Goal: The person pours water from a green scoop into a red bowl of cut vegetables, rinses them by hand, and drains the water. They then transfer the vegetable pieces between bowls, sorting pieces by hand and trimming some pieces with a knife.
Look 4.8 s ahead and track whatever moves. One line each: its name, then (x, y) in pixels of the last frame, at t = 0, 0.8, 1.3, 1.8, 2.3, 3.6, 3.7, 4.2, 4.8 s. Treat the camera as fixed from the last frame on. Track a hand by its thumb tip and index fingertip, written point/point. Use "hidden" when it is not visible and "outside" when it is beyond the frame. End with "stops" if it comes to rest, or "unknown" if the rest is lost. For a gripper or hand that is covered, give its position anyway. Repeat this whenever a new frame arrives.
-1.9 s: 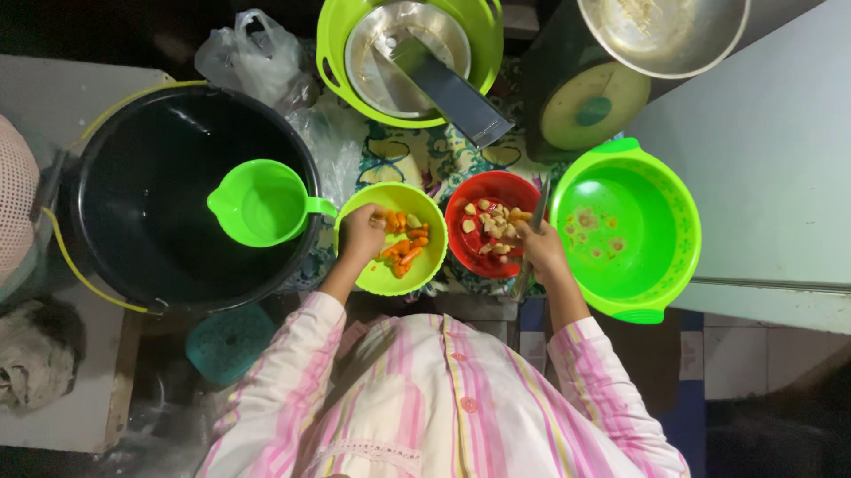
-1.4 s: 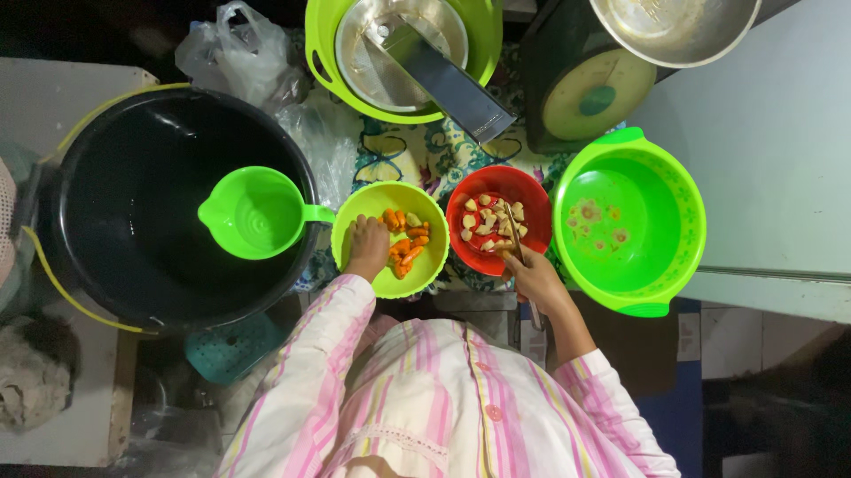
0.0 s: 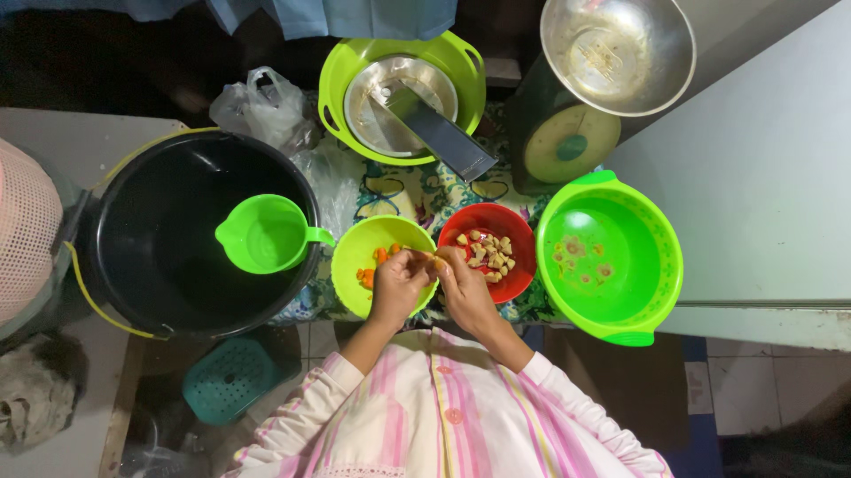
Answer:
small kitchen knife: (440, 266) (464, 255) (443, 266) (439, 268) (431, 269) (496, 293) (489, 290) (431, 270) (441, 265)
pale peeled ginger piece: (428, 263) (445, 272) (427, 261) (425, 267) (423, 275) hidden hidden hidden hidden
pale peeled ginger piece: hidden hidden hidden hidden hidden hidden (394, 276) (413, 255) (421, 252)
left hand: (429, 271)/(429, 259) (449, 278)/(447, 263) (431, 269)/(428, 259) (432, 275)/(433, 266) (431, 285)/(432, 282) (390, 287)/(398, 270) (395, 281)/(400, 258) (410, 266)/(409, 248) (416, 259)/(416, 249)
right hand: (442, 263)/(436, 252) (467, 241)/(471, 241) (451, 271)/(445, 247) (440, 265)/(438, 264) (433, 259)/(433, 270) (490, 300)/(488, 283) (485, 293)/(485, 278) (435, 277)/(433, 247) (443, 270)/(441, 238)

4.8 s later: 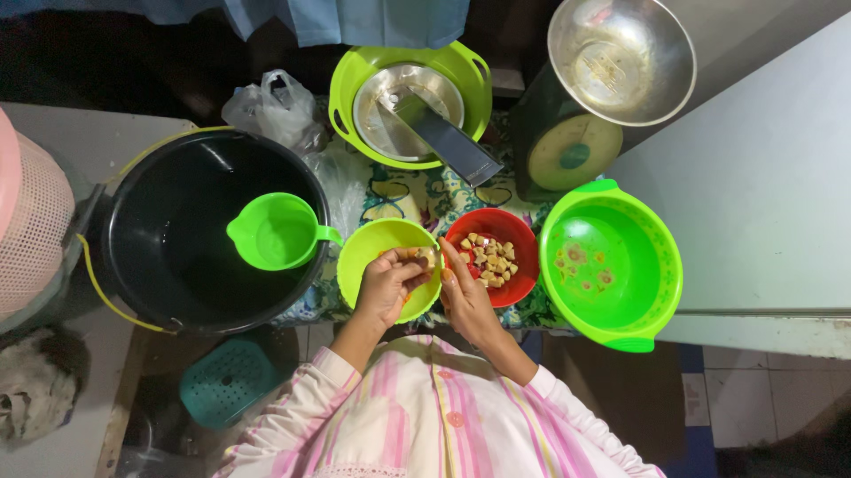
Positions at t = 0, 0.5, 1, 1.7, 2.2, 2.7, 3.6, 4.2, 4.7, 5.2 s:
small kitchen knife: (444, 268) (441, 271) (464, 254) (442, 266) (431, 261) (437, 246) (489, 281) (520, 310) (509, 302) (432, 270)
pale peeled ginger piece: (424, 256) (430, 265) (442, 268) (430, 257) (420, 262) (429, 277) hidden hidden hidden hidden
pale peeled ginger piece: hidden hidden hidden hidden hidden hidden hidden hidden (382, 265) (412, 265)
left hand: (419, 262)/(419, 253) (438, 271)/(436, 266) (441, 271)/(442, 260) (429, 265)/(426, 257) (423, 270)/(422, 272) (432, 283)/(431, 277) (425, 262)/(425, 244) (414, 278)/(422, 263) (398, 266)/(392, 250) (414, 276)/(408, 261)
right hand: (446, 274)/(444, 242) (447, 265)/(442, 259) (468, 245)/(466, 254) (441, 266)/(436, 245) (430, 253)/(428, 261) (443, 239)/(437, 264) (466, 268)/(466, 268) (510, 297)/(499, 296) (514, 281)/(497, 297) (432, 279)/(427, 248)

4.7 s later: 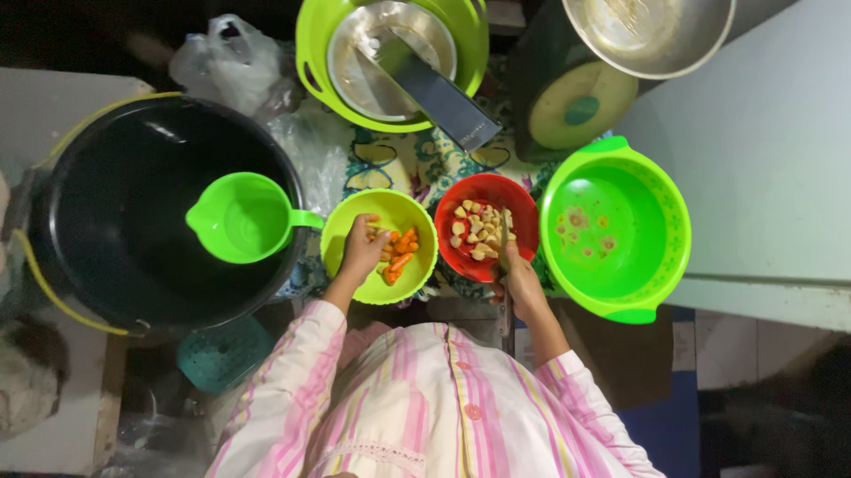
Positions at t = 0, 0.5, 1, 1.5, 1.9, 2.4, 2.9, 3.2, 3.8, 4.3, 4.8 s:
small kitchen knife: (505, 266) (424, 240) (418, 237) (420, 225) (428, 220) (484, 225) (431, 242) (428, 238) (488, 238) (505, 262) (501, 269)
pale peeled ginger piece: (372, 231) (404, 232) (410, 238) (411, 244) (418, 236) (422, 240) (421, 230) (418, 236) hidden hidden hidden
left hand: (390, 231)/(382, 215) (406, 244)/(400, 228) (415, 245)/(414, 237) (425, 247)/(420, 249) (428, 238)/(421, 238) (421, 244)/(423, 228) (414, 237)/(412, 229) (423, 242)/(426, 240) (398, 229)/(400, 219) (398, 261)/(412, 250) (392, 260)/(390, 255)
right hand: (511, 244)/(493, 261) (424, 250)/(418, 216) (425, 235)/(421, 234) (427, 223)/(422, 239) (432, 222)/(432, 236) (486, 200)/(478, 204) (428, 244)/(425, 215) (432, 234)/(431, 238) (472, 226)/(470, 222) (489, 253)/(483, 248) (486, 266)/(482, 263)

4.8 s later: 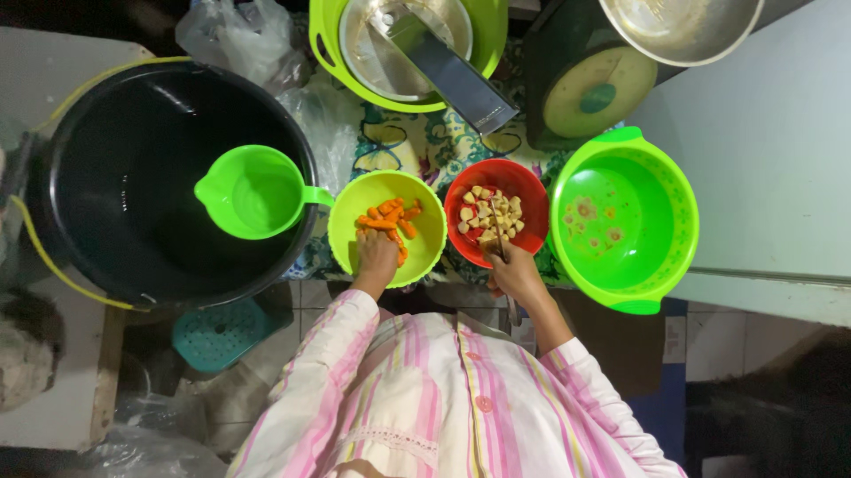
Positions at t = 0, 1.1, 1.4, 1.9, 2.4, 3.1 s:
small kitchen knife: (504, 258) (509, 276) (501, 262) (447, 235) (438, 224) (448, 227)
left hand: (394, 245)/(391, 240) (392, 222)/(393, 213) (391, 220)/(396, 213) (424, 239)/(424, 227) (426, 234)/(427, 230) (433, 232)/(436, 225)
right hand: (489, 254)/(484, 250) (496, 265)/(490, 263) (497, 257)/(494, 258) (454, 246)/(445, 220) (446, 235)/(435, 213) (457, 227)/(446, 216)

